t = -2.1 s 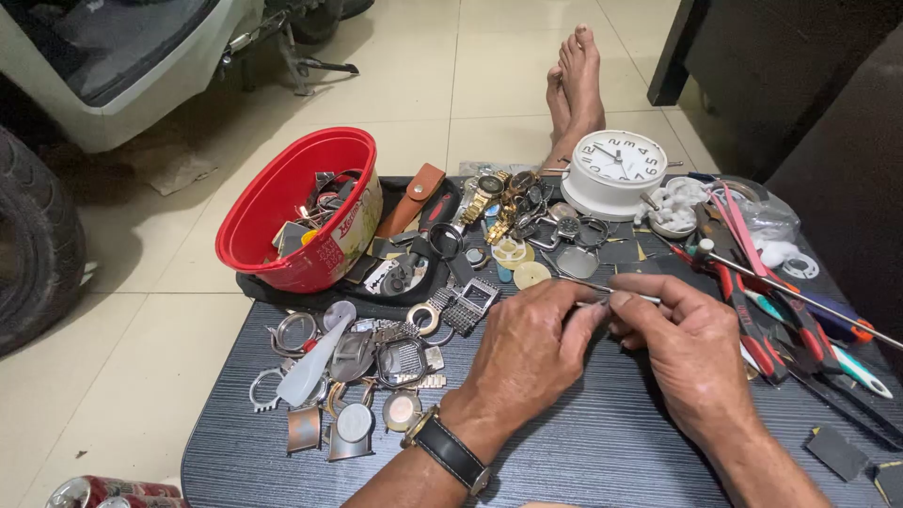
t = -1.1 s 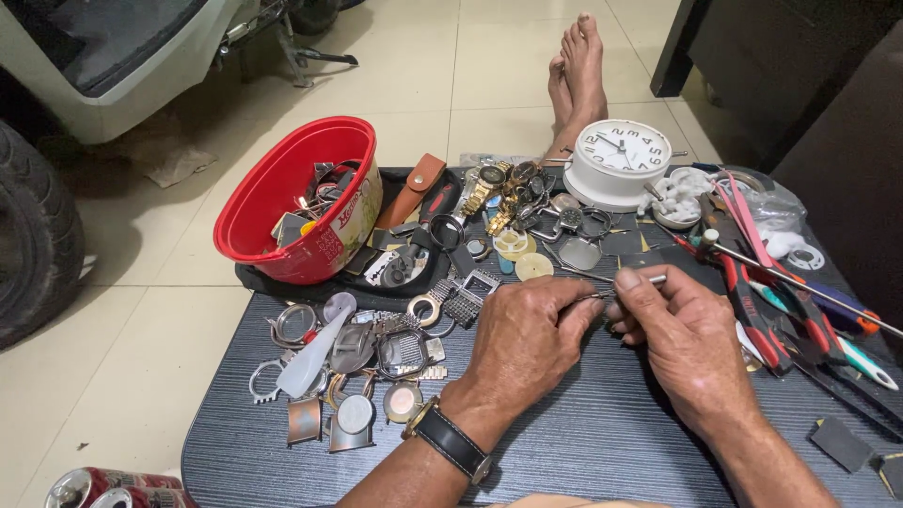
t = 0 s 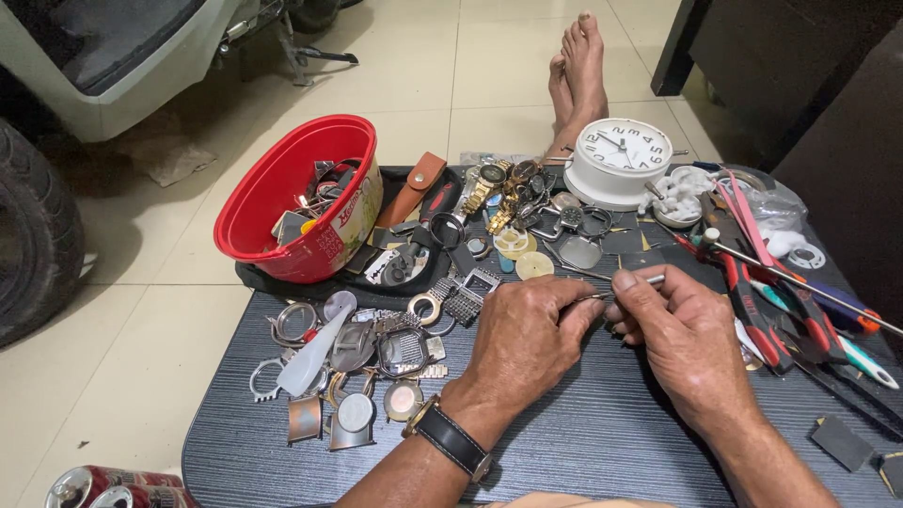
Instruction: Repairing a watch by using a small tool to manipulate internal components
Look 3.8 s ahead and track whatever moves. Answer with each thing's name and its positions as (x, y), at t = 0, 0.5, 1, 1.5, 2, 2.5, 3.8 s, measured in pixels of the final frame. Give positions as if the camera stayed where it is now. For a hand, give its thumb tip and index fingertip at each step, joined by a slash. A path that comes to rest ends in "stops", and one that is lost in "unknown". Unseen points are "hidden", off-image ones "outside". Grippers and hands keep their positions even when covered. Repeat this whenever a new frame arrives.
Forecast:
right hand: (622, 282)/(611, 297) (623, 279)/(612, 298) (619, 280)/(612, 300) (617, 285)/(613, 301) (608, 294)/(610, 313) (604, 294)/(601, 308) (625, 286)/(612, 287)

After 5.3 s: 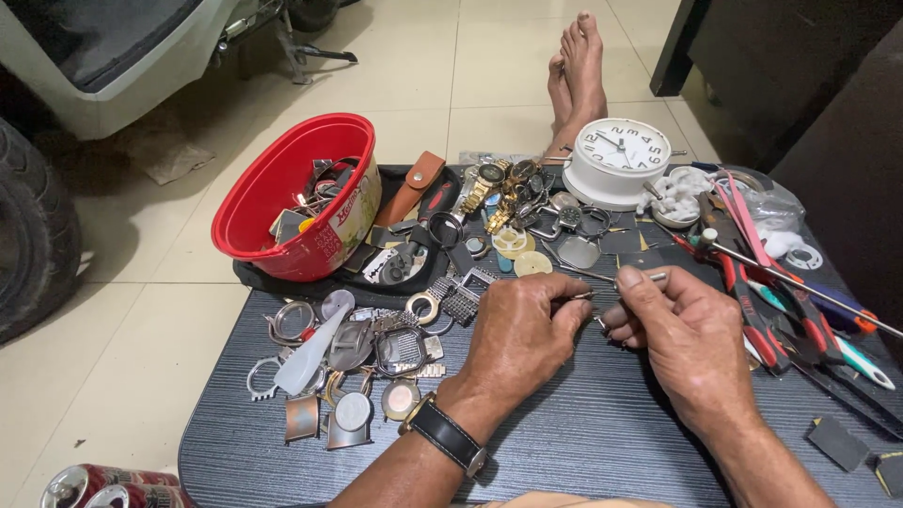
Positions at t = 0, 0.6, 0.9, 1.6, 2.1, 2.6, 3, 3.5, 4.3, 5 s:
left hand: (580, 310)/(584, 292) (584, 307)/(582, 305) (587, 306)/(582, 307) (587, 307)/(584, 306) (587, 309)/(584, 305) (586, 308)/(583, 306) (589, 306)/(579, 309) (584, 312)/(577, 311) (590, 302)/(585, 297) (578, 300)/(586, 289)
right hand: (628, 279)/(615, 300) (620, 279)/(611, 299) (617, 280)/(608, 300) (618, 279)/(610, 303) (620, 281)/(610, 301) (617, 281)/(609, 302) (610, 285)/(608, 304) (601, 295)/(599, 303) (605, 287)/(599, 301) (627, 278)/(612, 288)

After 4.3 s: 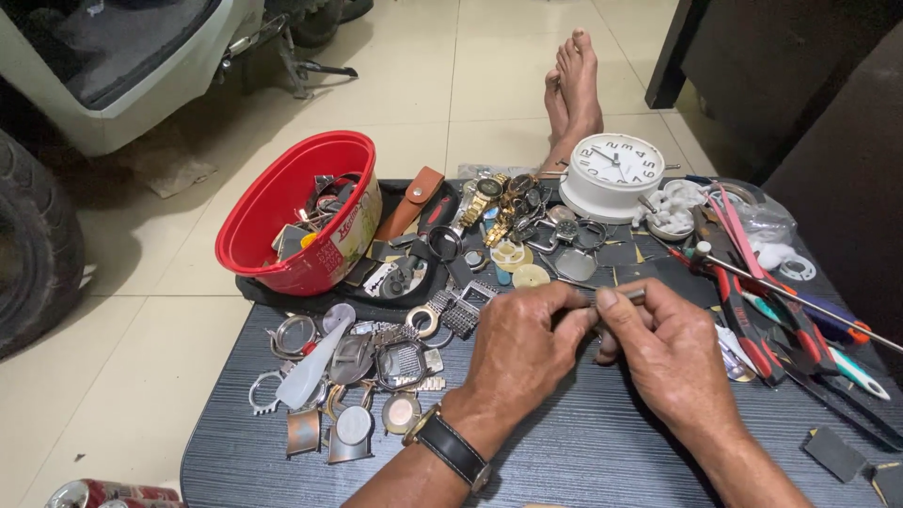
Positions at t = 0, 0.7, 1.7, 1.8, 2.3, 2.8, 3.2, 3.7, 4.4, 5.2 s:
thin silver metal tool: (624, 295) (631, 294) hidden hidden (614, 313) (626, 288) stops
small thin metal pin: hidden (586, 302) (546, 270) (546, 269) (571, 286) (576, 297) (576, 303) stops
left hand: (587, 317)/(582, 312) (575, 315)/(583, 304) (548, 282)/(553, 276) (546, 282)/(549, 276) (563, 298)/(565, 293) (573, 311)/(572, 306) (574, 315)/(574, 308) (580, 317)/(577, 316) stops
right hand: (602, 302)/(597, 315) (624, 292)/(609, 302) (565, 347)/(577, 300) (563, 356)/(573, 312) (600, 333)/(599, 290) (622, 298)/(613, 294) (625, 301)/(616, 288) (615, 303)/(606, 295) (612, 300)/(603, 299) (617, 296)/(608, 309)

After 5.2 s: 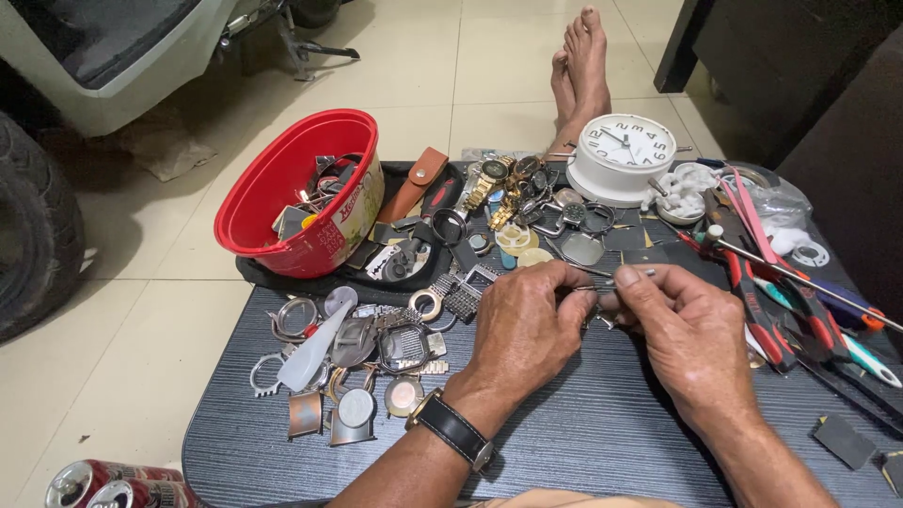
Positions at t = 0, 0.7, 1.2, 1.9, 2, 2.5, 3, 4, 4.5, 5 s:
round silver watch case: (563, 312) (563, 312) (563, 312) (563, 312) (559, 317) (549, 321) (597, 356) stops
square silver watch with metal band: (474, 286) (474, 286) (474, 286) (488, 282) (490, 281) (501, 277) (605, 286) (597, 297) (599, 294) (594, 290)
left hand: (584, 300)/(583, 297) (584, 305)/(584, 308) (584, 307)/(584, 308) (494, 251)/(510, 236) (485, 257)/(486, 240) (502, 281)/(493, 231) (604, 295)/(603, 225) (573, 292)/(589, 246) (582, 308)/(590, 249) (584, 302)/(592, 278)
right hand: (623, 278)/(613, 291) (614, 290)/(612, 297) (609, 289)/(607, 303) (592, 317)/(595, 282) (578, 326)/(580, 291) (565, 334)/(573, 301) (637, 308)/(633, 268) (616, 313)/(629, 277) (615, 308)/(620, 274) (607, 309)/(607, 277)

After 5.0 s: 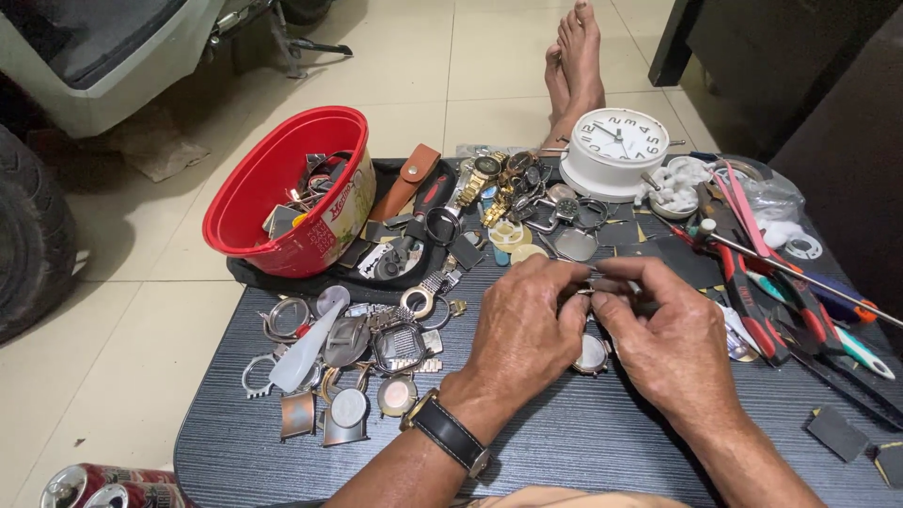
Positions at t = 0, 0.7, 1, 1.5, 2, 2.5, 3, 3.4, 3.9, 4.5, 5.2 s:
left hand: (578, 300)/(585, 276) (581, 299)/(580, 299) (581, 301)/(580, 300) (580, 303)/(580, 304) (580, 302)/(579, 303) (580, 303)/(580, 304) (578, 303)/(582, 303) (579, 292)/(580, 294) (573, 286)/(588, 273) (583, 292)/(592, 278) (576, 288)/(586, 280)
right hand: (601, 307)/(601, 275) (624, 284)/(625, 265) (613, 280)/(618, 268) (613, 282)/(617, 272) (615, 277)/(618, 272) (615, 277)/(619, 271) (612, 282)/(616, 272) (620, 285)/(620, 267) (607, 284)/(597, 291) (608, 279)/(597, 302) (611, 278)/(600, 302)

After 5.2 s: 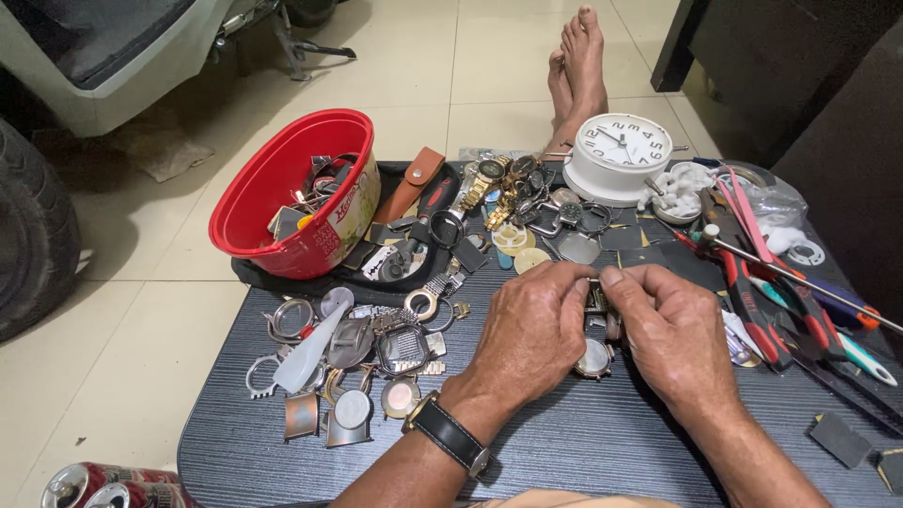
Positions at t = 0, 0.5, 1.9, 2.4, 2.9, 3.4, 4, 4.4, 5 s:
left hand: (579, 290)/(589, 282) (578, 288)/(589, 279) (574, 286)/(589, 268) (584, 287)/(587, 284) (589, 295)/(579, 300) (588, 299)/(589, 297) (586, 304)/(583, 298) stops
right hand: (613, 279)/(602, 303) (610, 284)/(601, 283) (612, 286)/(601, 294) (620, 281)/(620, 264) (623, 287)/(622, 265) (642, 278)/(650, 257) (627, 281)/(633, 262) (628, 282)/(636, 262) (608, 283)/(623, 262)

